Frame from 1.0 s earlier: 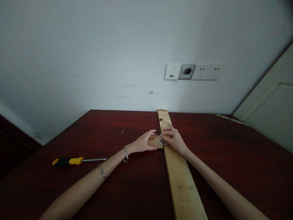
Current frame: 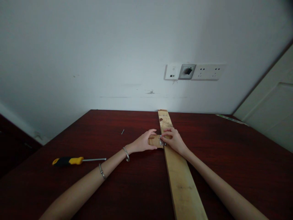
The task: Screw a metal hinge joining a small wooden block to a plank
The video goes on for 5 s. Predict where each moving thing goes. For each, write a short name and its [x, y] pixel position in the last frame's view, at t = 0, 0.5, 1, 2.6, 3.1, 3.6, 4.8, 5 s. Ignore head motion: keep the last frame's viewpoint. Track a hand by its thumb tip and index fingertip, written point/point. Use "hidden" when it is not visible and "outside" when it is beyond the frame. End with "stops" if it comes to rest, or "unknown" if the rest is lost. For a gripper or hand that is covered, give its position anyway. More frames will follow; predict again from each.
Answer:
left hand: [157, 150]/[157, 131] [157, 150]/[157, 131] [157, 150]/[157, 132] [157, 151]/[157, 134] [157, 151]/[157, 133] [157, 152]/[157, 133] [121, 134]/[120, 135] [121, 134]/[121, 135]
right hand: [161, 137]/[161, 137] [161, 137]/[161, 137] [162, 137]/[161, 138] [135, 125]/[132, 125] [125, 130]/[122, 130] [128, 127]/[124, 126] [186, 139]/[183, 138] [187, 139]/[185, 138]

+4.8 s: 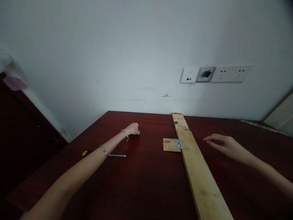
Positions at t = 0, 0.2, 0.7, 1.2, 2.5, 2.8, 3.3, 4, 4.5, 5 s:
small metal screw: [139, 131] [140, 132] [159, 113] [175, 124] [182, 135] [181, 139] [180, 141] stops
left hand: [138, 134]/[137, 135] [138, 134]/[137, 135] [157, 117]/[157, 118] [176, 126]/[174, 126] [178, 156]/[178, 134] [177, 155]/[178, 133] [177, 154]/[178, 134] stops
right hand: [207, 143]/[204, 142] [208, 143]/[205, 143] [196, 129]/[192, 130] [185, 125]/[182, 125] [183, 133]/[182, 134] [182, 138]/[180, 139] [180, 141]/[180, 140] [178, 144]/[178, 142] stops

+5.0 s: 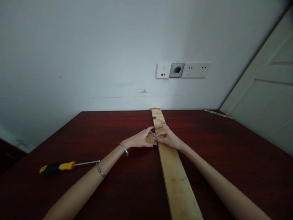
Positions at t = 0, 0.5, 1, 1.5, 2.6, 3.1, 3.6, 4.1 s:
left hand: [153, 148]/[155, 128] [153, 148]/[155, 128] [153, 147]/[155, 128] [153, 147]/[155, 128] [152, 148]/[155, 128] [152, 149]/[155, 129] [146, 134]/[149, 124] [104, 137]/[108, 133]
right hand: [155, 140]/[154, 139] [155, 140]/[154, 139] [156, 140]/[155, 140] [159, 133]/[158, 129] [164, 131]/[164, 131] [166, 129]/[165, 130] [166, 123]/[164, 124] [159, 125]/[156, 124]

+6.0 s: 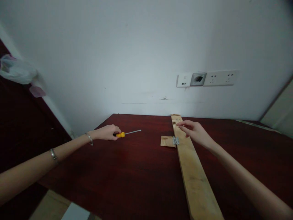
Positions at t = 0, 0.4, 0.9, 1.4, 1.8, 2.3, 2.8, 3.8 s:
yellow and black screwdriver: [121, 134] [155, 118] [169, 114] [178, 107] [181, 102] [180, 105] [179, 110] [183, 115]
left hand: [116, 138]/[120, 137] [155, 123]/[156, 120] [171, 117]/[171, 117] [168, 111]/[169, 107] [182, 110]/[182, 102] [185, 107]/[184, 109] [183, 112]/[183, 113] [166, 123]/[166, 122]
right hand: [179, 127]/[176, 127] [172, 132]/[171, 125] [172, 129]/[172, 120] [184, 113]/[181, 108] [182, 98]/[188, 103] [179, 90]/[183, 85] [181, 104]/[183, 89] [184, 111]/[186, 100]

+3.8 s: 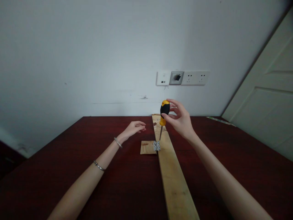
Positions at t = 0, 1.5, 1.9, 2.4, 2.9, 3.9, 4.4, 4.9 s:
left hand: [145, 127]/[146, 126] [150, 148]/[153, 139] [151, 157]/[155, 139] [151, 158]/[154, 141] stops
right hand: [164, 115]/[166, 102] [160, 118]/[162, 106] stops

